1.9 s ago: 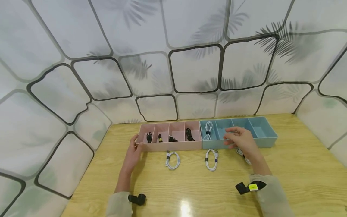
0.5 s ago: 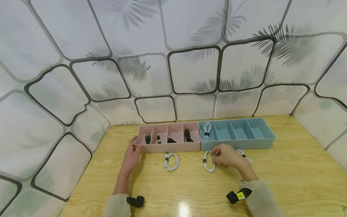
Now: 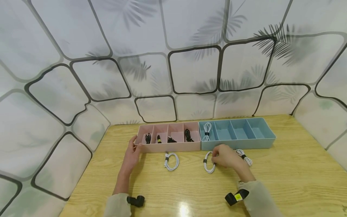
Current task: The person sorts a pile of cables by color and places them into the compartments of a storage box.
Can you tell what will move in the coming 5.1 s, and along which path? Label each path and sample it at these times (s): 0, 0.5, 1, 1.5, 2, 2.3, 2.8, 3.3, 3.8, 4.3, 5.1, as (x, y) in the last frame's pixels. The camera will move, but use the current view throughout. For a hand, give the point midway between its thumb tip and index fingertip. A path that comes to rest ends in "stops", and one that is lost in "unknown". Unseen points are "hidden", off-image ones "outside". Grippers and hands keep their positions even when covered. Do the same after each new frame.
coiled white cable: (210, 162) (213, 165) (218, 165) (217, 165) (214, 161) (214, 160) (216, 154) (216, 145) (222, 137) (226, 135) (227, 132)
right hand: (212, 159) (214, 158) (217, 156) (216, 158) (215, 155) (213, 153) (216, 147) (219, 139) (227, 131) (231, 128) (231, 129)

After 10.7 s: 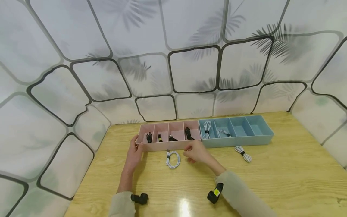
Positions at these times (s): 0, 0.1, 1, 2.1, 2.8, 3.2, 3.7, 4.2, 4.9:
coiled white cable: (173, 160) (173, 160) (175, 162) (191, 159) (209, 141) (222, 133) (231, 127) (240, 125) (245, 127)
right hand: (184, 153) (183, 153) (182, 160) (196, 156) (214, 140) (226, 132) (237, 127) (246, 126) (251, 127)

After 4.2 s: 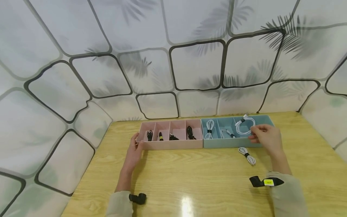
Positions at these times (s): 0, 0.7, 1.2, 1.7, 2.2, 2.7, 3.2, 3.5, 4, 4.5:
right hand: (252, 127) (257, 128) (257, 129) (257, 129) (257, 130) (257, 130) (252, 132) (248, 143) (247, 149) (247, 150)

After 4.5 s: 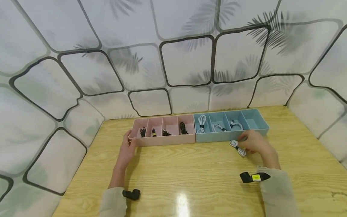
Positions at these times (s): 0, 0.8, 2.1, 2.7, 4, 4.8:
bundled white cable with black strap: (237, 148) (239, 149) (236, 141) (240, 136) (259, 120) (260, 120)
right hand: (238, 143) (239, 149) (235, 145) (238, 138) (259, 122) (258, 120)

